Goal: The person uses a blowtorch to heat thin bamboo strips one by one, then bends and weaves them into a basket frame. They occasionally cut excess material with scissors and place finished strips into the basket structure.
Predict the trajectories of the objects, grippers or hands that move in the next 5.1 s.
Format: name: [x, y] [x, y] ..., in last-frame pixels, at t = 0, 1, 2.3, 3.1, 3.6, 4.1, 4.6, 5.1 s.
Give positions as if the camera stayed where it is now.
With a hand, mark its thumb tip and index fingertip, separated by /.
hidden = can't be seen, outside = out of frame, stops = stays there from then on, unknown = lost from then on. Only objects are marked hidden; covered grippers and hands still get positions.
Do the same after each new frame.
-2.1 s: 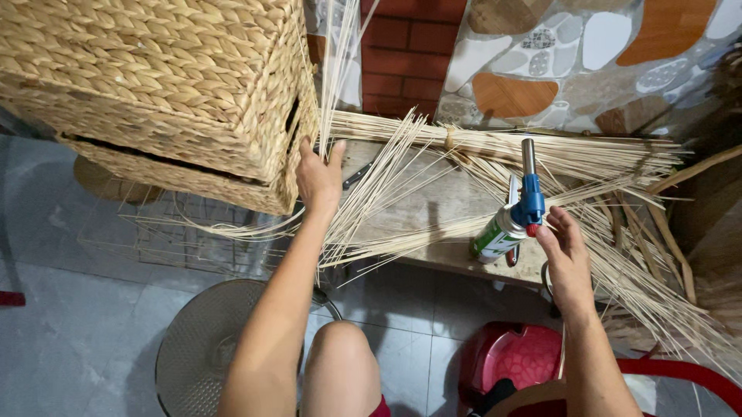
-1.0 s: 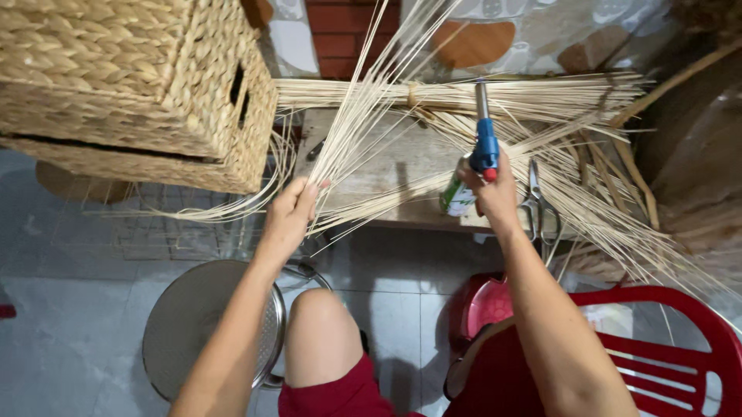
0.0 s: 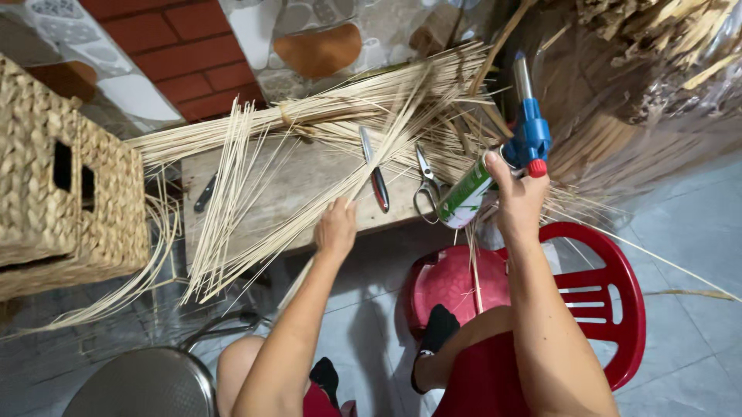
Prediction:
blue blowtorch on green gas canister: [504, 162] [448, 198] [373, 253] [417, 212] [441, 191] [423, 212] [394, 239] [373, 262]
loose bunch of long bamboo strips: [371, 164] [356, 182] stops
single thin bamboo strip: hidden hidden [278, 167] [317, 171] [331, 181] [323, 182] [305, 176] [296, 167]
left hand: [354, 203]/[348, 203] [336, 211]/[330, 209] [223, 308]/[221, 296] [236, 320]/[234, 307] [241, 327]/[238, 313] [240, 325]/[236, 311] [229, 319]/[226, 307] [232, 297]/[231, 286]
right hand: [489, 159]/[507, 144] [431, 201]/[441, 178] [360, 277]/[352, 232] [405, 218]/[405, 179] [431, 194]/[430, 165] [410, 220]/[406, 182] [381, 257]/[371, 216] [364, 287]/[349, 250]

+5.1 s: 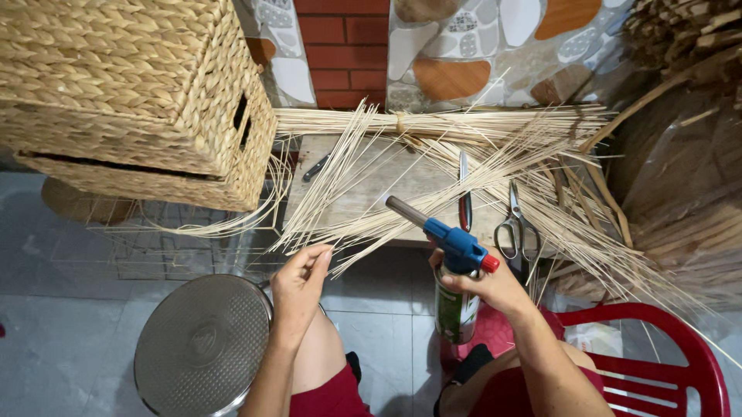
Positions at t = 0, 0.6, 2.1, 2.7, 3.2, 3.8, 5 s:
blue blowtorch on green gas canister: [458, 264] [469, 254] [454, 269] [468, 248] [459, 264] [462, 250] [480, 232]
single thin bamboo strip: [414, 162] [410, 154] [394, 134] [422, 138] [407, 135] [420, 139] [465, 163]
left hand: [328, 255]/[329, 246] [336, 248]/[339, 236] [337, 247]/[341, 238] [345, 255]/[349, 246] [344, 246]/[347, 237] [351, 245]/[353, 237] [349, 259]/[352, 253]
right hand: [444, 283]/[436, 247] [456, 268]/[451, 227] [444, 291]/[425, 246] [457, 262]/[453, 215] [447, 286]/[435, 245] [448, 268]/[442, 222] [467, 245]/[469, 195]

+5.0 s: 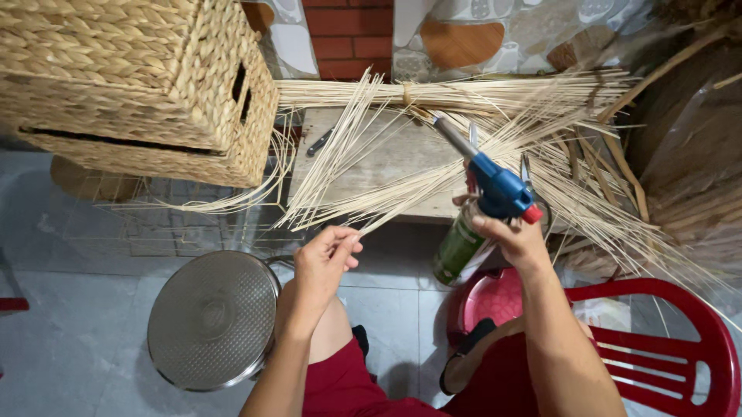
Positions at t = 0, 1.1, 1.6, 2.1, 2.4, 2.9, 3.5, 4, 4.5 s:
blue blowtorch on green gas canister: [489, 211] [457, 239] [456, 239] [451, 250] [461, 236] [457, 234] [457, 237] [492, 205] [493, 205]
single thin bamboo strip: [475, 137] [420, 116] [421, 115] [422, 117] [422, 116] [423, 117] [424, 119] [370, 142] [225, 220]
left hand: [354, 238]/[356, 232] [345, 217]/[347, 213] [344, 218]/[345, 213] [343, 218]/[344, 214] [342, 219]/[343, 215] [345, 220]/[345, 217] [343, 223]/[345, 220] [285, 250]/[287, 245] [145, 375]/[147, 373]
right hand: [475, 224]/[479, 171] [445, 260]/[435, 216] [443, 260]/[432, 218] [443, 272]/[428, 232] [447, 257]/[438, 214] [443, 251]/[438, 207] [442, 256]/[435, 214] [475, 217]/[483, 173] [479, 217]/[485, 173]

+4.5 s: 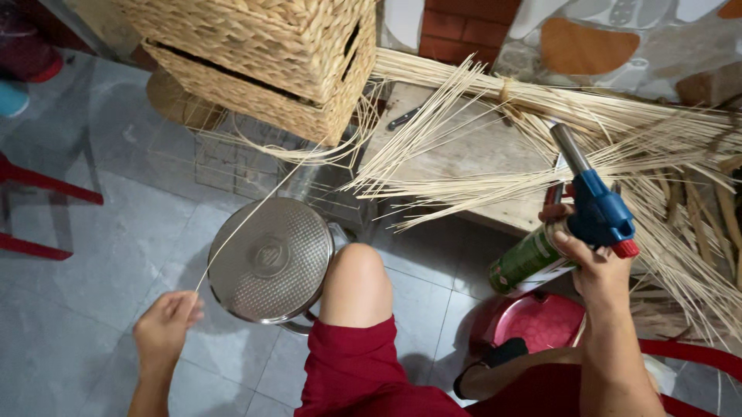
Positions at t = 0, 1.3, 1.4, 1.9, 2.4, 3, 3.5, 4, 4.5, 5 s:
blue blowtorch on green gas canister: [574, 229] [640, 252] [651, 257] [682, 268] [686, 269] [691, 265] [619, 261] [585, 254] [607, 248] [615, 251]
single thin bamboo strip: [288, 177] [286, 205] stops
single thin bamboo strip: hidden hidden hidden hidden [566, 134] [576, 111] [557, 122] [500, 149] [512, 164] [517, 166]
left hand: [193, 297]/[195, 296] [464, 210]/[465, 208] [480, 201]/[480, 198] [490, 191]/[487, 191] [495, 171]/[491, 172] [478, 146]/[476, 142] [434, 184]/[435, 176] [382, 224]/[382, 212] [386, 238]/[388, 225] [387, 241]/[388, 227]
right hand: [556, 237]/[573, 194] [611, 250]/[647, 209] [620, 252]/[660, 211] [647, 264]/[689, 226] [650, 263]/[689, 228] [661, 257]/[702, 221] [593, 260]/[613, 228] [559, 259]/[571, 228] [584, 247]/[602, 214] [589, 247]/[610, 206]

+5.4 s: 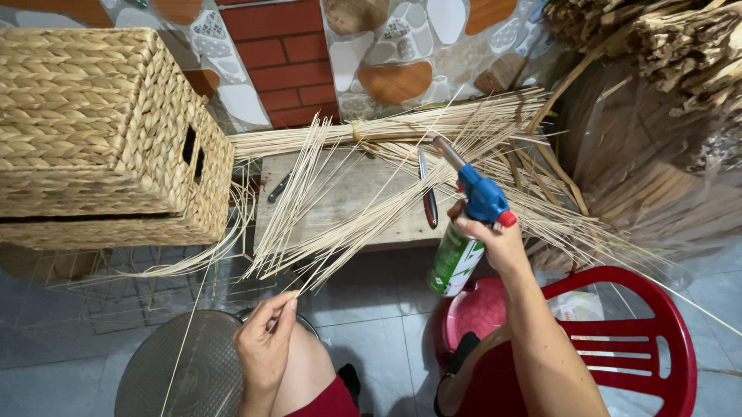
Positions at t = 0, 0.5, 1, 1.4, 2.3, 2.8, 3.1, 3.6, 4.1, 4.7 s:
blue blowtorch on green gas canister: [475, 220] [501, 206] [508, 201] [496, 211] [461, 240] [441, 258] [433, 269] [437, 260] [417, 255] [433, 228]
single thin bamboo strip: [378, 192] [389, 196] [396, 199] [394, 196] [381, 178] [387, 165] [392, 157] [393, 158] [440, 137] [409, 201]
left hand: [293, 302]/[290, 290] [296, 309]/[293, 297] [299, 313]/[296, 300] [298, 312]/[295, 299] [296, 285]/[295, 274] [309, 264]/[307, 254] [316, 253]/[315, 243] [320, 252]/[318, 245] [357, 266]/[361, 255] [312, 309]/[315, 301]
right hand: [459, 222]/[462, 188] [487, 205]/[494, 175] [496, 200]/[502, 169] [484, 214]/[486, 181] [448, 255]/[444, 219] [428, 276]/[419, 244] [421, 289]/[409, 256] [424, 278]/[415, 242] [408, 271]/[396, 221] [421, 242]/[416, 198]

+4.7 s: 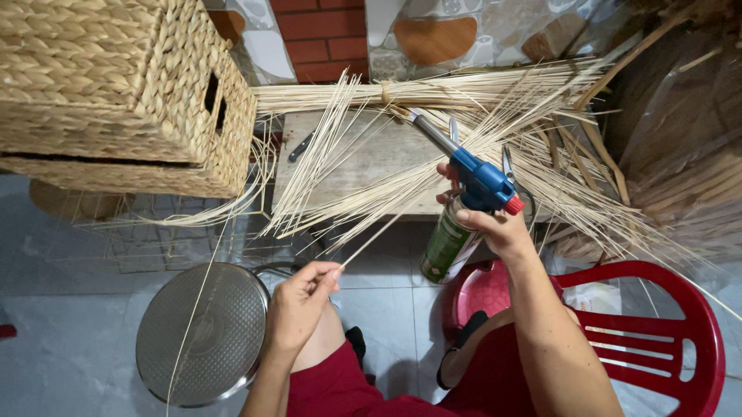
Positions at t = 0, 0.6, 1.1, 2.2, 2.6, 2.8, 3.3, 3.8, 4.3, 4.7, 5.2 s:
blue blowtorch on green gas canister: [473, 204] [452, 252] [468, 226] [449, 221] [456, 237] [451, 251] [463, 219] [425, 242] [433, 227] [444, 253] [449, 220]
single thin bamboo strip: [446, 171] [404, 137] [408, 132] [475, 146] [422, 121] [420, 103] [424, 103] [412, 115] [440, 143] [401, 132] [380, 148]
left hand: [335, 275]/[338, 267] [325, 236]/[327, 229] [327, 239]/[329, 232] [367, 260]/[371, 253] [348, 232]/[352, 228] [343, 228]/[347, 224] [344, 231]/[347, 228] [378, 244]/[382, 240] [362, 248]/[365, 243] [334, 234]/[338, 229] [315, 248]/[318, 241]
right hand: [459, 217]/[457, 169] [442, 273]/[421, 234] [452, 239]/[446, 199] [435, 236]/[429, 183] [447, 258]/[426, 217] [442, 277]/[425, 249] [447, 232]/[443, 194] [415, 260]/[401, 218] [421, 245]/[410, 203] [434, 279]/[410, 243] [436, 234]/[427, 194]

